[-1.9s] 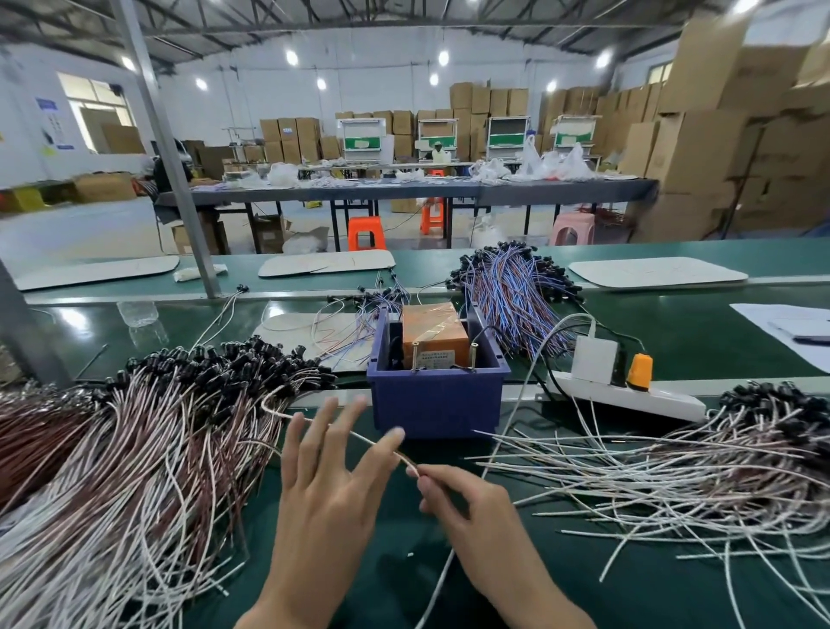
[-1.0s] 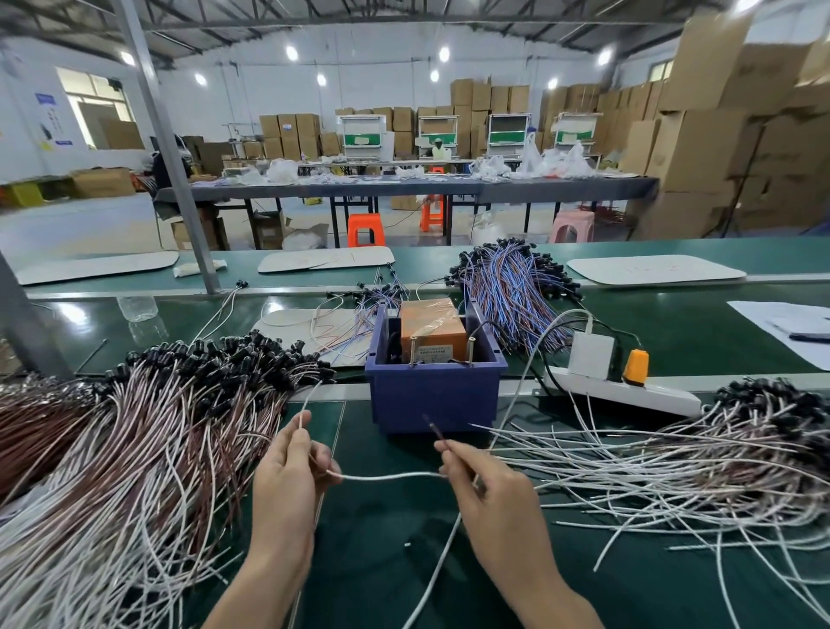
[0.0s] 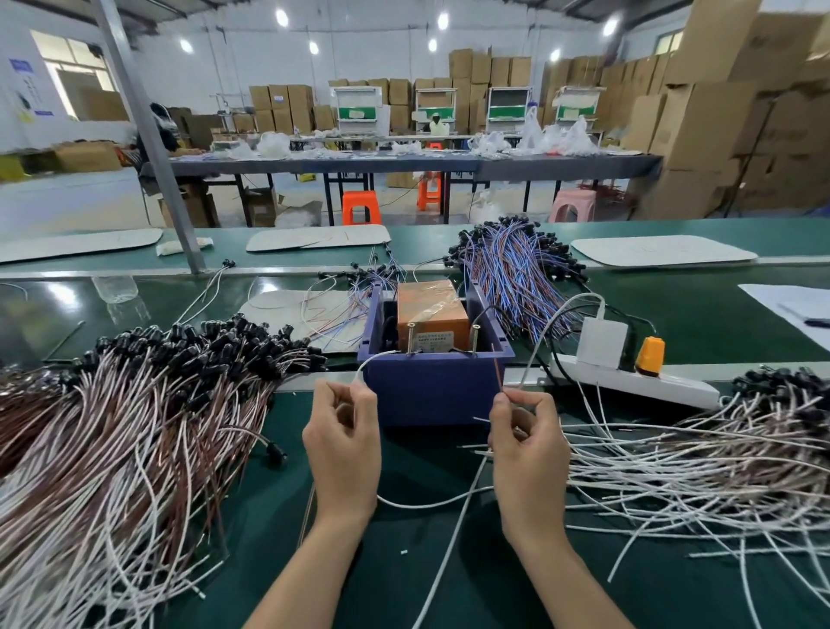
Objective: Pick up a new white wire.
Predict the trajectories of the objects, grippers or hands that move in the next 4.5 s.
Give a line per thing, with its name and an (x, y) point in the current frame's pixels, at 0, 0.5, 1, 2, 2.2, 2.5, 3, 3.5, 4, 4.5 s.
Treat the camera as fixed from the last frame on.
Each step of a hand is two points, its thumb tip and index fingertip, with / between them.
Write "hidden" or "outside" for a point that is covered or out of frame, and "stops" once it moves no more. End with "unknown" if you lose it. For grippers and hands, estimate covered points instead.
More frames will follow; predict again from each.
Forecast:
white wire with black indicator light: (434, 505) (439, 502) (433, 499) (433, 497) (434, 497) (433, 498) (440, 491) (524, 486) (523, 460) (651, 338)
left hand: (358, 383)/(362, 408) (367, 378)/(372, 398) (363, 375)/(368, 397) (363, 373)/(366, 398) (364, 374)/(367, 396) (362, 374)/(367, 396) (349, 386)/(315, 355) (514, 482)/(511, 477) (495, 459)/(493, 458) (639, 348)/(645, 348)
right hand: (499, 398)/(499, 401) (495, 400)/(494, 404) (492, 398)/(490, 403) (487, 398)/(486, 406) (487, 398)/(486, 406) (489, 398)/(487, 404) (517, 399)/(473, 405) (591, 401)/(589, 438) (688, 421)/(661, 413) (670, 416)/(713, 391)

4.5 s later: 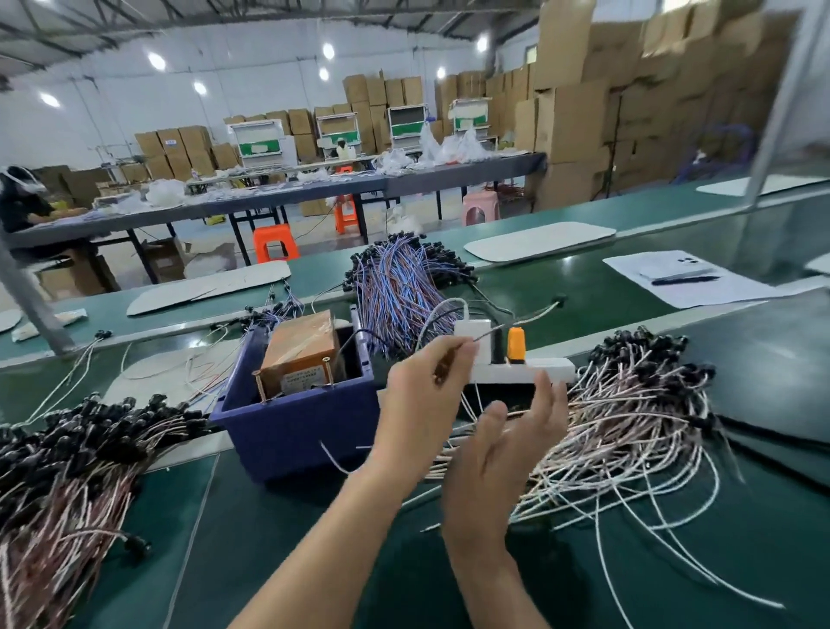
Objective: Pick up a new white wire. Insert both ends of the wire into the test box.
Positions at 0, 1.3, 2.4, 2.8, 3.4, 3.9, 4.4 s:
white wire with black indicator light: hidden hidden hidden hidden (147, 467) (201, 575) (302, 483)
left hand: (471, 347)/(480, 345) (192, 522)/(182, 510) (113, 507)/(79, 507) (114, 512)/(83, 490) (136, 480)/(132, 470) (308, 497)/(317, 473) (316, 484)/(318, 470)
right hand: (504, 406)/(540, 372) (330, 495)/(302, 498) (344, 479)/(311, 490) (358, 468)/(324, 478) (357, 466)/(322, 474) (323, 448)/(295, 468) (368, 424)/(337, 436)

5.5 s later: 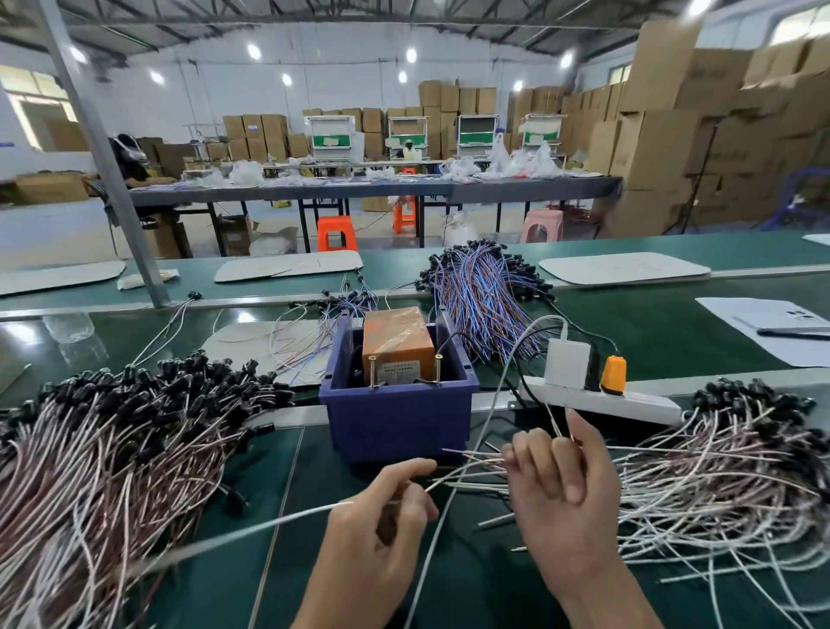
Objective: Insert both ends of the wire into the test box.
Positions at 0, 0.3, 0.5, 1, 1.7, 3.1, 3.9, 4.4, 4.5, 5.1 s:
white wire with black indicator light: (340, 505) (332, 490) (329, 489) (332, 517) (358, 481) (410, 541) (421, 579) (400, 581) (400, 566) (391, 552)
left hand: (417, 496)/(444, 474) (414, 464)/(424, 446) (400, 473)/(420, 461) (438, 496)/(440, 453) (410, 527)/(414, 543) (328, 458)/(348, 464) (406, 521)/(412, 522) (373, 454)/(373, 454) (348, 442)/(350, 443) (323, 435)/(331, 446)
right hand: (559, 413)/(577, 496) (552, 420)/(583, 499) (536, 427)/(573, 507) (510, 413)/(536, 467) (413, 465)/(388, 474) (466, 440)/(448, 420) (421, 457)/(406, 455) (443, 441)/(429, 428) (463, 431)/(456, 418) (466, 415)/(464, 407)

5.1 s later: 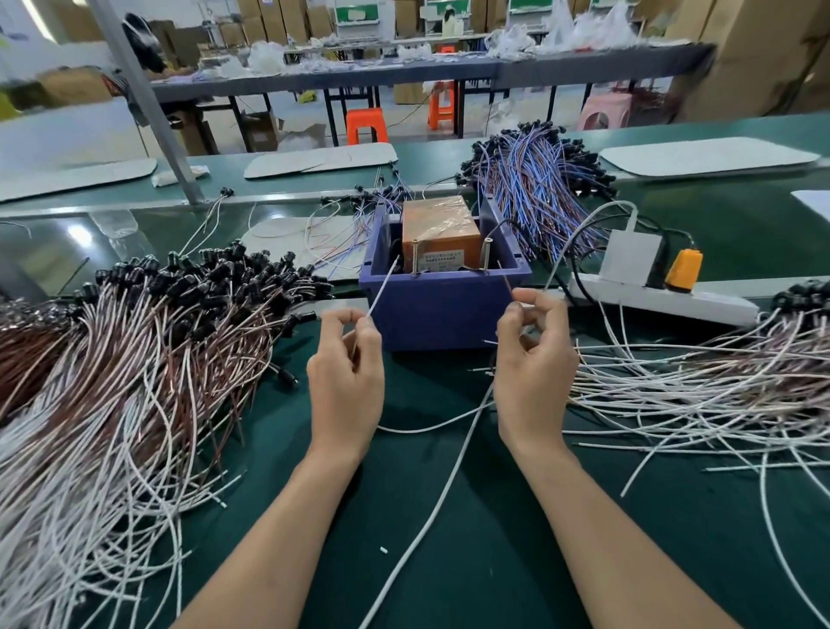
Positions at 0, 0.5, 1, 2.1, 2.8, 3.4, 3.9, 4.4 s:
white wire with black indicator light: (433, 428) (436, 428) (433, 429) (422, 418) (382, 419) (508, 419) (668, 247) hidden
left hand: (365, 320)/(373, 330) (372, 320)/(378, 329) (374, 325)/(379, 335) (314, 323)/(318, 309) (515, 431)/(509, 412) (506, 423)/(500, 427) (671, 258)/(676, 266) (575, 260)/(589, 255)
right hand: (515, 305)/(513, 296) (509, 303)/(506, 293) (508, 303)/(502, 292) (517, 304)/(513, 293) (556, 324)/(519, 324) (598, 318)/(557, 316) (673, 335)/(698, 306) (560, 328)/(593, 293)

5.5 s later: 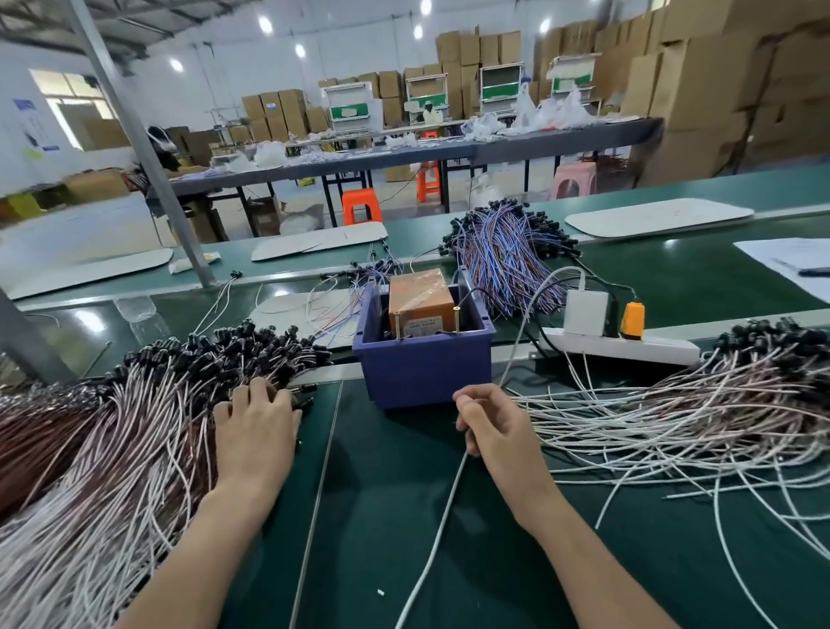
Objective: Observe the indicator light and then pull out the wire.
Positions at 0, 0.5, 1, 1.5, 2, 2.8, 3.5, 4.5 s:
white wire with black indicator light: hidden (304, 453) (448, 410) (442, 432) (431, 410) (423, 433) (425, 419) (420, 406)
left hand: (288, 426)/(274, 422) (395, 360)/(391, 359) (440, 411)/(437, 410) (426, 407)/(435, 384) (405, 383)/(403, 379) (359, 373)/(352, 426) (360, 379)/(356, 410) (352, 372)/(342, 407)
right hand: (459, 400)/(450, 403) (451, 389)/(428, 385) (525, 363)/(488, 365) (448, 402)/(428, 393) (432, 410)/(416, 429) (463, 393)/(445, 394) (478, 392)/(474, 391) (480, 371)/(478, 367)

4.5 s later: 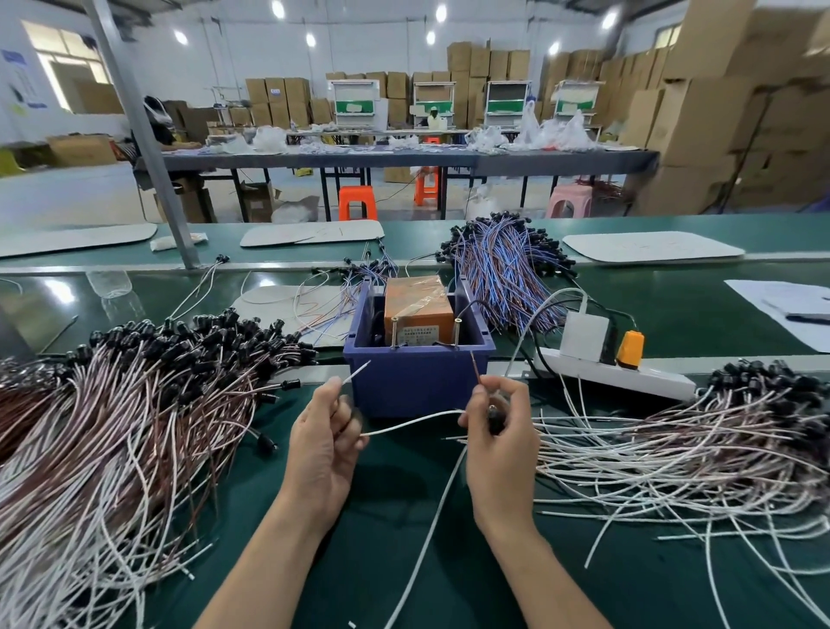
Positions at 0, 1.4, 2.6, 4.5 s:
left hand: (341, 377)/(327, 415) (365, 359)/(365, 395) (282, 395)/(301, 387) (631, 395)/(630, 386)
right hand: (478, 390)/(476, 385) (470, 379)/(466, 373) (526, 387)/(509, 374) (698, 413)/(754, 397)

